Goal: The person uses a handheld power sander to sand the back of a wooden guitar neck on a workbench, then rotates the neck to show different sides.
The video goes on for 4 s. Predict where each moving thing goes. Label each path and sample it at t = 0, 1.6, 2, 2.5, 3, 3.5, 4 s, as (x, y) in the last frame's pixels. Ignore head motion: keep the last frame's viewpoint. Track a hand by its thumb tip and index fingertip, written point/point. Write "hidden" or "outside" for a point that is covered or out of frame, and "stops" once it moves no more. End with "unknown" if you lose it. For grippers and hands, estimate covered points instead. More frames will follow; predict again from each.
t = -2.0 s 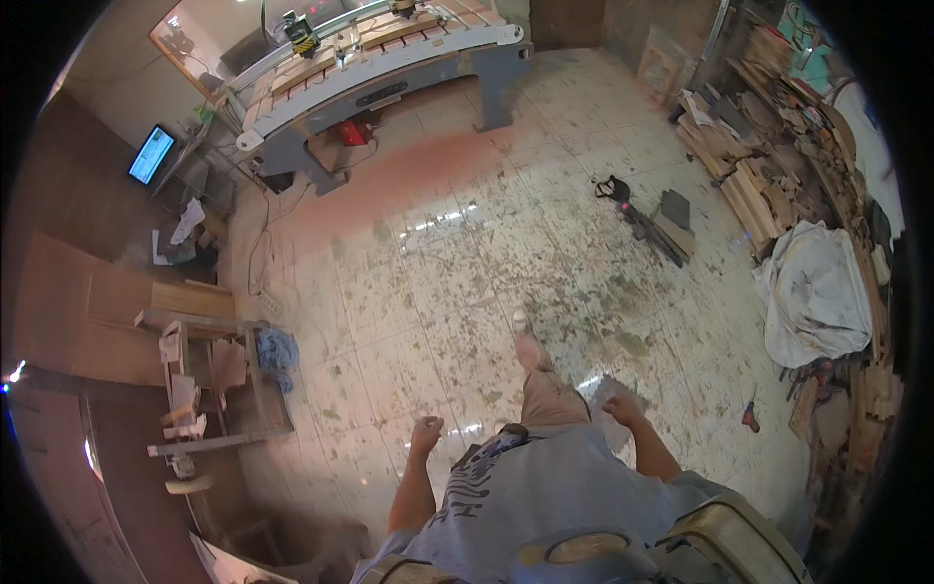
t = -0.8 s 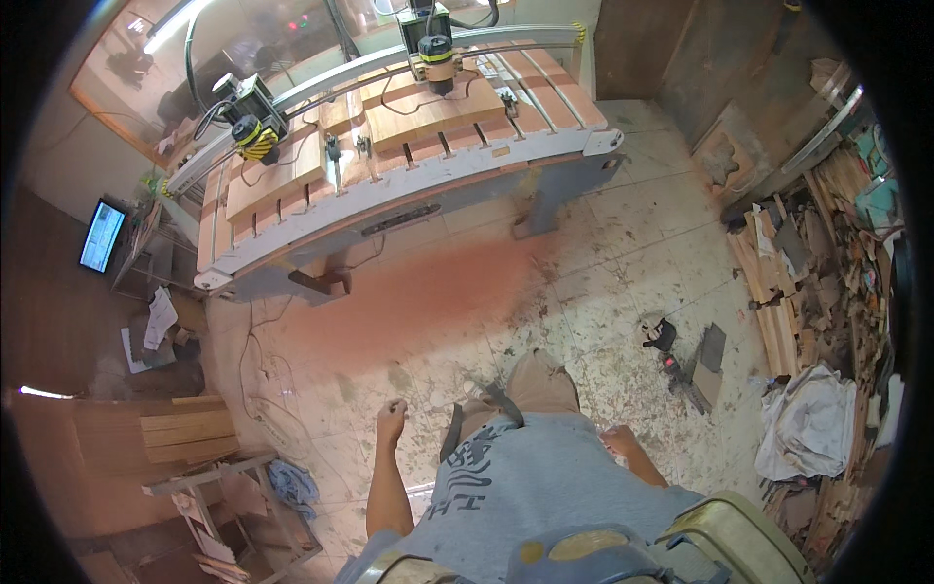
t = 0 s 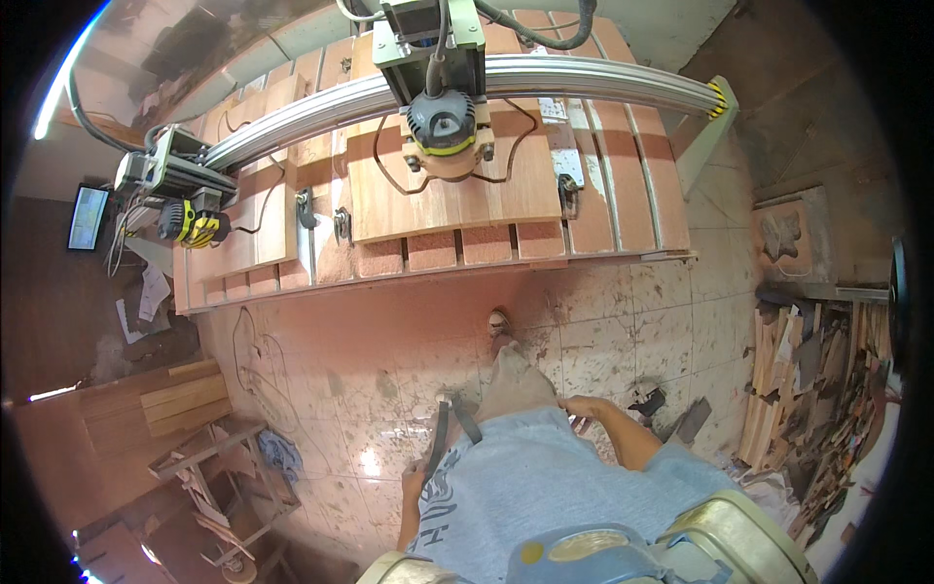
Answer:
left hand: (423, 460)/(424, 461) (441, 458)/(444, 460) (457, 469)/(459, 468) (454, 463)/(455, 464) (460, 467)/(462, 469) (455, 465)/(457, 466) (451, 464)/(453, 464)
right hand: (552, 398)/(555, 414) (563, 386)/(575, 393) (567, 385)/(577, 390) (574, 387)/(578, 386) (577, 382)/(584, 381) (582, 388)/(584, 385) (570, 386)/(580, 387)

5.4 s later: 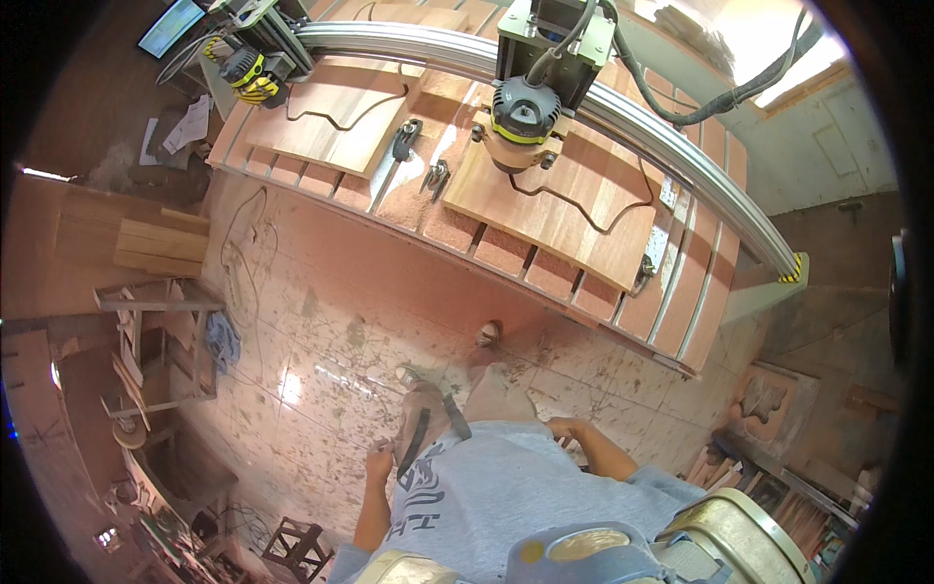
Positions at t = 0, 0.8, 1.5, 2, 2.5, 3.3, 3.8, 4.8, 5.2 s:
left hand: (391, 443)/(387, 441) (384, 437)/(376, 432) (380, 441)/(373, 435) (369, 468)/(363, 463) (382, 494)/(374, 487) (378, 530)/(372, 524) (365, 548)/(363, 544) (305, 517)/(307, 514) (280, 488)/(281, 485)
right hand: (531, 431)/(532, 434) (530, 424)/(534, 433) (517, 438)/(527, 442) (506, 460)/(511, 464) (510, 467)/(512, 468) (493, 482)/(506, 478) (430, 501)/(446, 493) (336, 457)/(357, 449) (356, 475)/(374, 477)

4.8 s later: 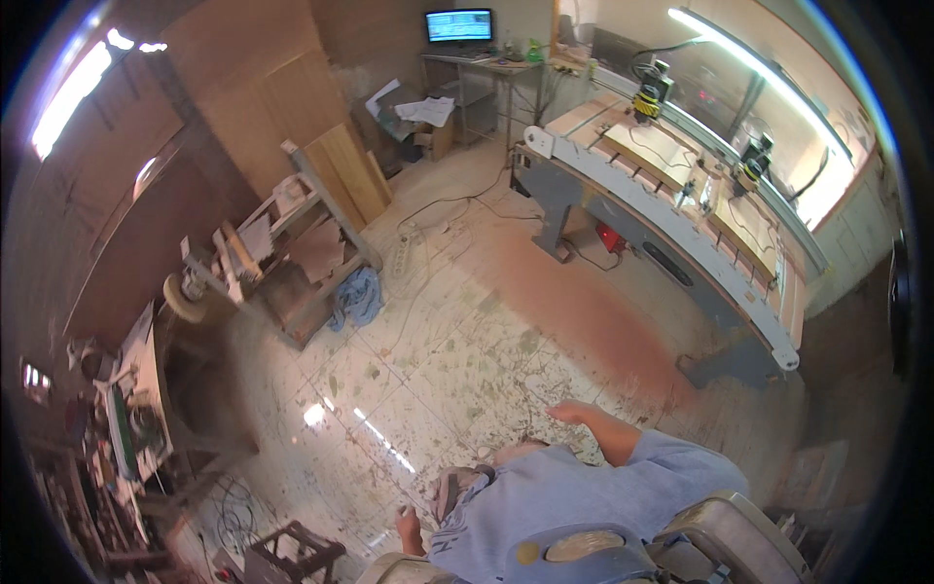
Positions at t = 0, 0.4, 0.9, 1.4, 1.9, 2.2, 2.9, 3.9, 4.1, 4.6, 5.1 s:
left hand: (407, 505)/(407, 505) (390, 458)/(388, 457) (407, 325)/(401, 322) (432, 289)/(424, 292) (455, 224)/(451, 227) (451, 230)/(445, 235) (447, 226)/(442, 230) (436, 382)/(434, 390) (447, 480)/(449, 488) (488, 540)/(495, 535) (417, 562)/(420, 561)
right hand: (541, 410)/(553, 415) (554, 436)/(559, 451) (546, 396)/(546, 411) (552, 302)/(550, 318) (550, 266)/(552, 282) (550, 248)/(550, 265) (544, 240)/(548, 258) (540, 294)/(544, 306) (532, 322)/(538, 329) (423, 382)/(430, 377) (312, 442)/(323, 436)

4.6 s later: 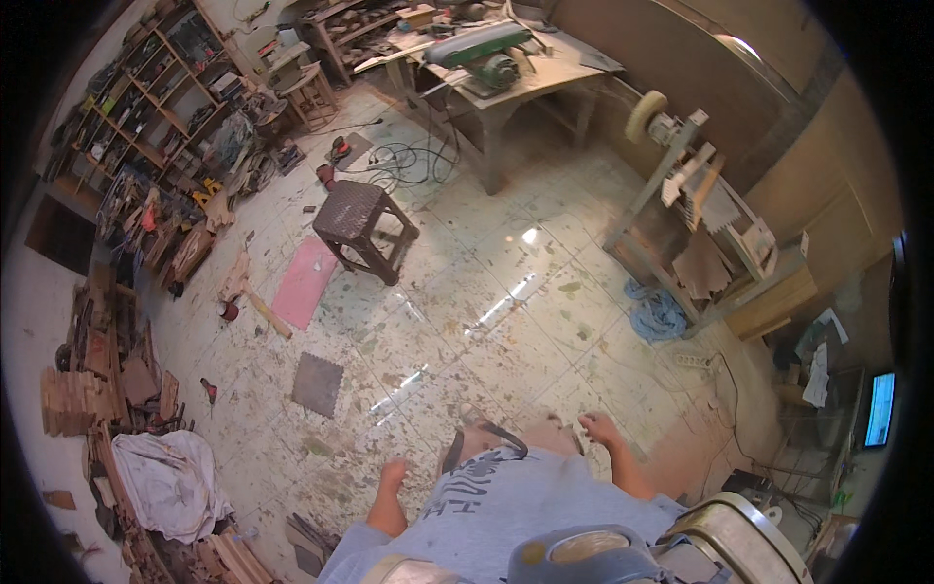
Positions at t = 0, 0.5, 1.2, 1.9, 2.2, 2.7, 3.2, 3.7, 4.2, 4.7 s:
red power sander with yellow disc: hidden (432, 46) (432, 46) (432, 46) (432, 46) (452, 58) (392, 47) (367, 40) (379, 35) (393, 28)
left hand: (403, 457)/(406, 462) (382, 385)/(382, 386) (356, 225)/(357, 232) (343, 155)/(344, 163) (322, 163)/(323, 171) (305, 147)/(305, 153) (377, 72)/(384, 79) (355, 69)/(368, 67) (365, 64)/(379, 63) (376, 66)/(372, 68)
right hand: (578, 419)/(581, 422) (518, 291)/(523, 301) (490, 187)/(497, 198) (455, 171)/(457, 180) (414, 116)/(420, 128) (446, 60)/(461, 69) (408, 51)/(403, 57) (383, 42)/(379, 52) (395, 40)/(392, 49) (391, 42)/(407, 44)

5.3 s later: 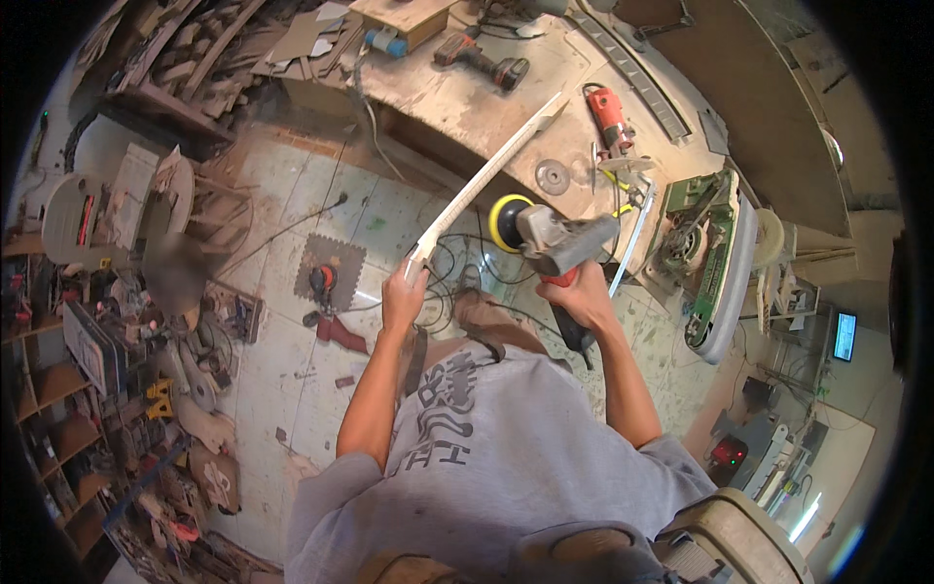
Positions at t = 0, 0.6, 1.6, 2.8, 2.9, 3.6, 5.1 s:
red power sander with yellow disc: (555, 260) (515, 229) (543, 189) (536, 193) (529, 201) (569, 159) (533, 203)
pale wooden guitar neck: (476, 184) (465, 213) (465, 204) (466, 207) (465, 209) (471, 203) (465, 212)
left hand: (426, 273)/(414, 262) (419, 298)/(409, 281) (419, 299)/(408, 292) stops
right hand: (543, 290)/(552, 264) (513, 256)/(523, 219) (538, 215)/(548, 186) (536, 220)/(540, 184) (530, 231)/(533, 193) (558, 185)/(564, 166) (533, 233)/(538, 198)

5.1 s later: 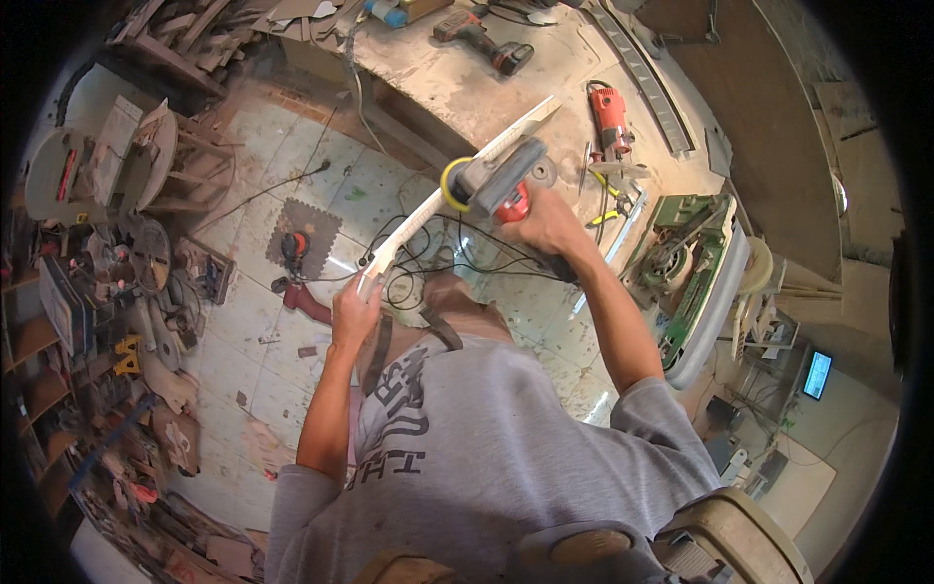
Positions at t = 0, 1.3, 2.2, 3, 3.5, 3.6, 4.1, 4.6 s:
red power sander with yellow disc: (511, 200) (477, 223) (475, 229) (474, 229) (481, 221) (479, 224) (478, 239) (495, 234)
left hand: (379, 287)/(369, 270) (384, 280)/(374, 266) (385, 274)/(375, 255) (393, 279)/(387, 277) (397, 281)/(389, 277) (398, 282)/(390, 278) (397, 281)/(394, 280) (385, 265)/(400, 282)
right hand: (509, 230)/(520, 193) (478, 252)/(486, 210) (472, 261)/(486, 219) (471, 256)/(484, 214) (474, 252)/(489, 215) (473, 255)/(486, 217) (476, 266)/(490, 225) (491, 266)/(506, 233)

